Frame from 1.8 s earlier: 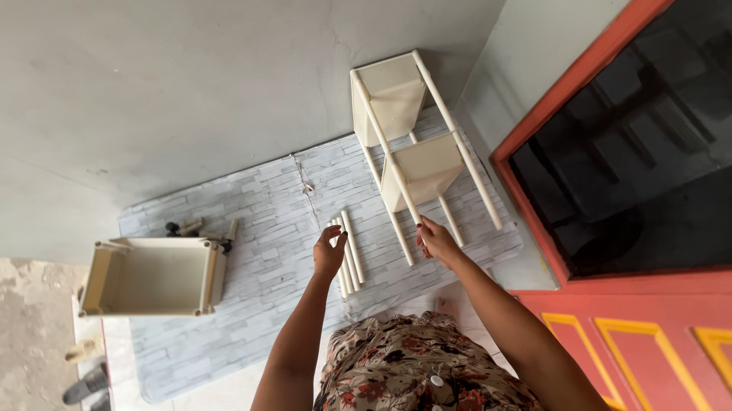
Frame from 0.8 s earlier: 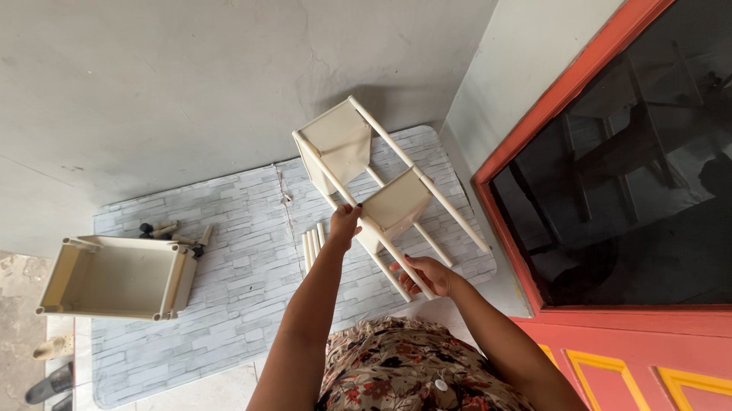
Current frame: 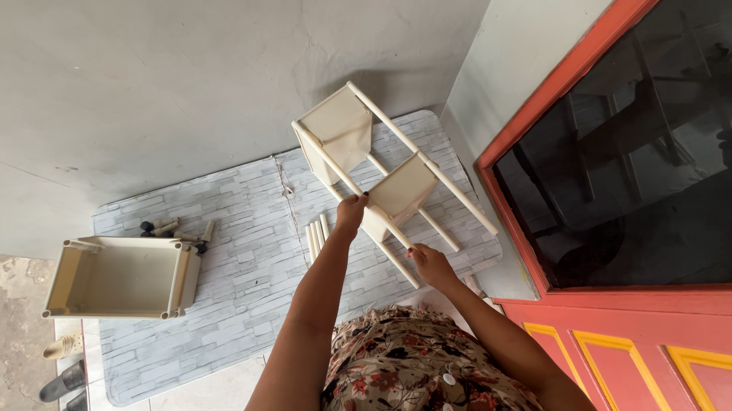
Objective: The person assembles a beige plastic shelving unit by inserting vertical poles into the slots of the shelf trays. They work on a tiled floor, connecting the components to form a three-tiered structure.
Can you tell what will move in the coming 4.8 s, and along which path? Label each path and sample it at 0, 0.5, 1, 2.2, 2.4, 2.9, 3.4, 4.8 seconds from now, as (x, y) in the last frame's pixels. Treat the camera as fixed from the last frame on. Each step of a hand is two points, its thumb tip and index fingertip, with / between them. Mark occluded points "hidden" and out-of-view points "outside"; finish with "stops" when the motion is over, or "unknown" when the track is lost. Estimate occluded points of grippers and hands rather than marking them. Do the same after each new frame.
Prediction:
beige two-tray shelf frame: (368, 163) (368, 167) (363, 157) (363, 157) (363, 157) (357, 170) (354, 173) (362, 173)
beige plastic pole: (407, 244) (409, 248) (403, 265) (334, 251) stops
beige plastic pole: (467, 202) (467, 202) (467, 202) (467, 202) (467, 202) (447, 202) (446, 209) (440, 203)
left hand: (369, 188)/(371, 199) (373, 189)/(376, 197) (342, 196)/(342, 200) (308, 251)/(310, 256) (335, 230)/(324, 225) (381, 212)/(354, 190) (389, 217)/(360, 186) (388, 222)/(360, 189)
right hand: (410, 248)/(407, 255) (411, 255)/(409, 250) (408, 274)/(399, 265) (359, 251)/(360, 239) (389, 245)/(389, 234) (462, 223)/(468, 207) (455, 229)/(461, 212) (445, 212)/(442, 221)

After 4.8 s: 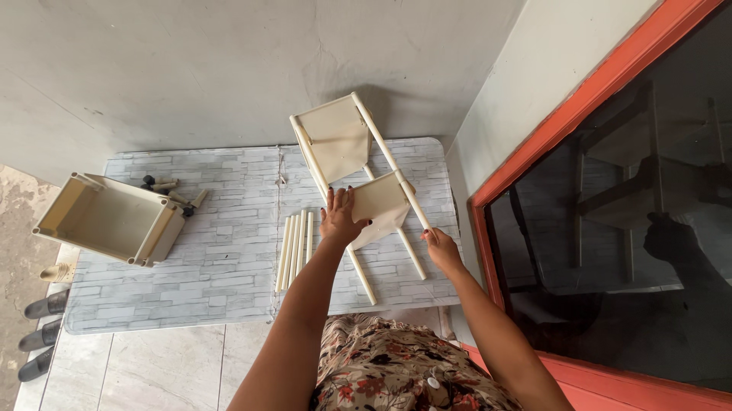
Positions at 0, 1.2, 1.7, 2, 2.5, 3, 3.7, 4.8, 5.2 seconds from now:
beige two-tray shelf frame: (355, 171) (354, 173) (351, 169) (354, 169) (356, 167) (359, 169) (366, 170) (377, 174) (377, 174)
beige plastic pole: (421, 217) (422, 218) (423, 220) (425, 217) (431, 223) (432, 214) (435, 239) (323, 236) (315, 242)
left hand: (370, 225)/(351, 188) (370, 223)/(352, 185) (367, 222)/(349, 185) (367, 220)/(350, 184) (375, 218)/(358, 181) (379, 220)/(361, 183) (381, 223)/(365, 187) (278, 233)/(268, 227) (278, 234)/(269, 228)
right hand: (426, 229)/(421, 237) (431, 232)/(422, 232) (427, 232)/(427, 229) (429, 233)/(431, 228) (438, 233)/(429, 233) (441, 234)/(440, 220) (441, 262)/(444, 246) (326, 254)/(331, 249) (325, 255)/(326, 246)

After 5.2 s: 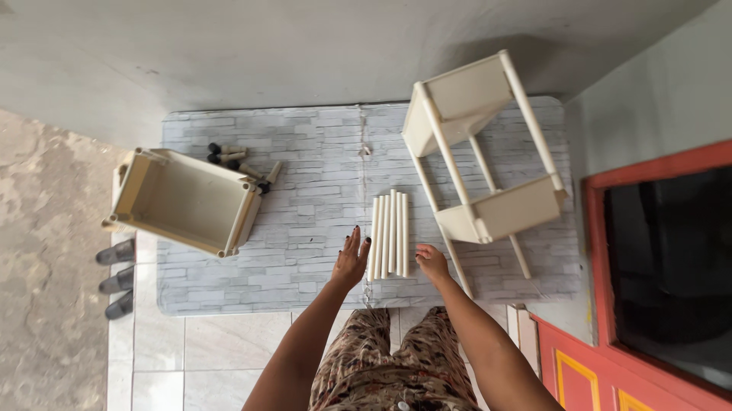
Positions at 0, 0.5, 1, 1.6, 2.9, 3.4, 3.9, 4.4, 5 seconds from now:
beige two-tray shelf frame: (480, 158) (480, 158) (478, 163) (474, 160) (479, 173) (484, 164) (492, 172) (492, 168) (498, 176)
beige plastic pole: (520, 256) (520, 256) (520, 256) hidden (467, 289) hidden hidden hidden (459, 290)
beige plastic pole: (460, 269) (460, 269) (460, 269) (459, 283) (442, 288) (457, 286) (464, 290) (468, 282) (494, 250)
left hand: (371, 238)/(358, 223) (400, 239)/(390, 217) (433, 238)/(415, 214) (445, 235)/(421, 217) (448, 248)/(438, 234) (462, 240)/(452, 229) (466, 235)/(459, 241) (437, 233)/(433, 239) (434, 230)/(425, 229)
right hand: (414, 253)/(414, 241) (465, 259)/(482, 254) (465, 249)/(496, 216) (465, 242)/(476, 205) (560, 220)/(571, 191) (547, 214)/(586, 184) (517, 247)/(532, 228) (468, 275)/(482, 260) (498, 267)/(508, 244)

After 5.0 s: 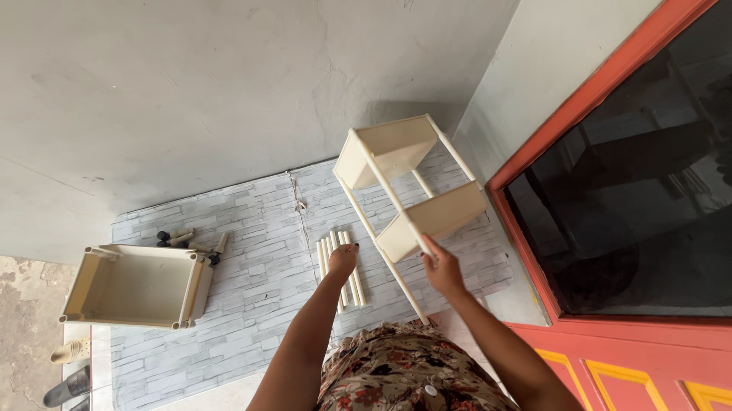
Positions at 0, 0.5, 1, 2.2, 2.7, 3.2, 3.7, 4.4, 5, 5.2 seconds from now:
beige two-tray shelf frame: (409, 186) (404, 180) (410, 176) (391, 185) (391, 183) (390, 185) (390, 185) (390, 184) (384, 184) (384, 186)
beige plastic pole: (408, 292) (419, 290) (439, 283) (441, 281) (442, 279) (443, 278) (442, 278) (437, 269) stops
beige plastic pole: (429, 249) (461, 223) (486, 212) (493, 227) (497, 226) (497, 226) (497, 226) (496, 222) (494, 216) (492, 217)
left hand: (361, 238)/(356, 242) (385, 222)/(370, 214) (410, 210)/(404, 204) (394, 222)/(393, 219) (392, 220)/(394, 221) (397, 232)/(395, 226) (393, 230)/(389, 223) (397, 227)/(396, 226) stops
right hand: (422, 253)/(423, 231) (456, 230)/(455, 210) (479, 214)/(478, 197) (471, 221)/(469, 217) (442, 259)/(434, 284) (444, 267)/(436, 287) (448, 273)/(434, 291) (443, 274)/(435, 278) (447, 273)/(439, 272) (450, 273)/(437, 276)

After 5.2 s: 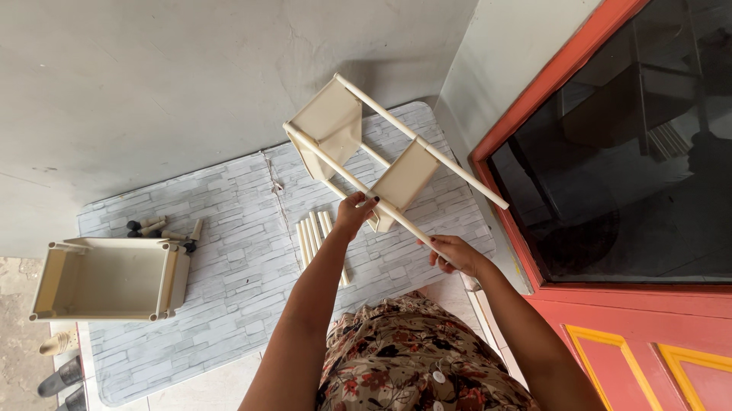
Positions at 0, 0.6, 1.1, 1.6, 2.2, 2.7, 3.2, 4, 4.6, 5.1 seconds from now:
beige plastic pole: (424, 239) (422, 233) (425, 230) (429, 239) (428, 232) (430, 234) (429, 232) (418, 242) (335, 239) (316, 226)
beige plastic pole: (474, 183) (476, 179) (476, 176) (475, 180) (479, 176) (477, 174) (477, 175) (478, 162) stops
left hand: (378, 196)/(378, 196) (377, 198)/(375, 193) (378, 197)/(375, 194) (377, 193)/(381, 194) (375, 196)/(378, 198) (375, 195)/(378, 196) (376, 194)/(379, 195) (338, 206)/(345, 210) (292, 241)/(297, 251) (269, 247)/(274, 254)
right hand: (433, 241)/(421, 245) (429, 240)/(426, 232) (431, 241)/(430, 225) (440, 244)/(432, 240) (443, 245)/(438, 231) (443, 239)/(436, 235) (443, 242)/(442, 236) (440, 258)/(435, 248) (342, 258)/(344, 250) (319, 246)/(324, 235)

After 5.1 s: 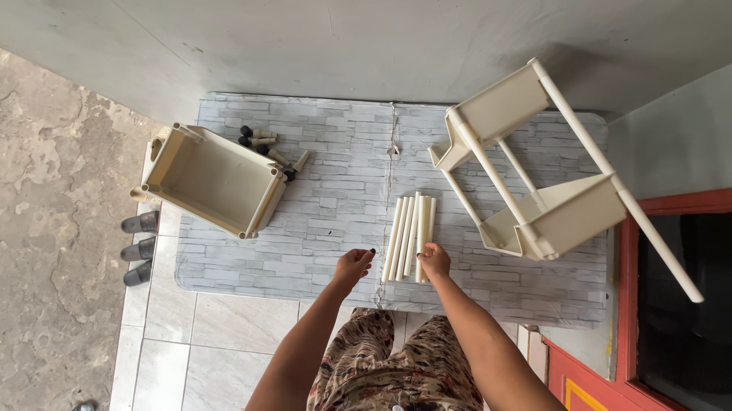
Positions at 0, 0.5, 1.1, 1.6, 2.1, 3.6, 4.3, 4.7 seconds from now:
beige two-tray shelf frame: (526, 167) (526, 167) (526, 167) (504, 171) stops
beige plastic pole: (429, 237) (439, 254) stops
beige plastic pole: (662, 248) (662, 248) (662, 248) (602, 254) (565, 274) (560, 276) (567, 291) (562, 281)
left hand: (378, 245)/(377, 250) (409, 250)/(406, 252) (524, 263)/(510, 241) (548, 248)/(533, 236) (498, 225)/(484, 194) (542, 267)/(543, 216) stops
right hand: (415, 251)/(425, 241) (451, 266)/(454, 256) (642, 301)/(658, 289) (623, 294)/(622, 290) (574, 319)/(566, 316) (571, 315)/(567, 313) (595, 327)/(562, 314) (579, 318)/(559, 315)

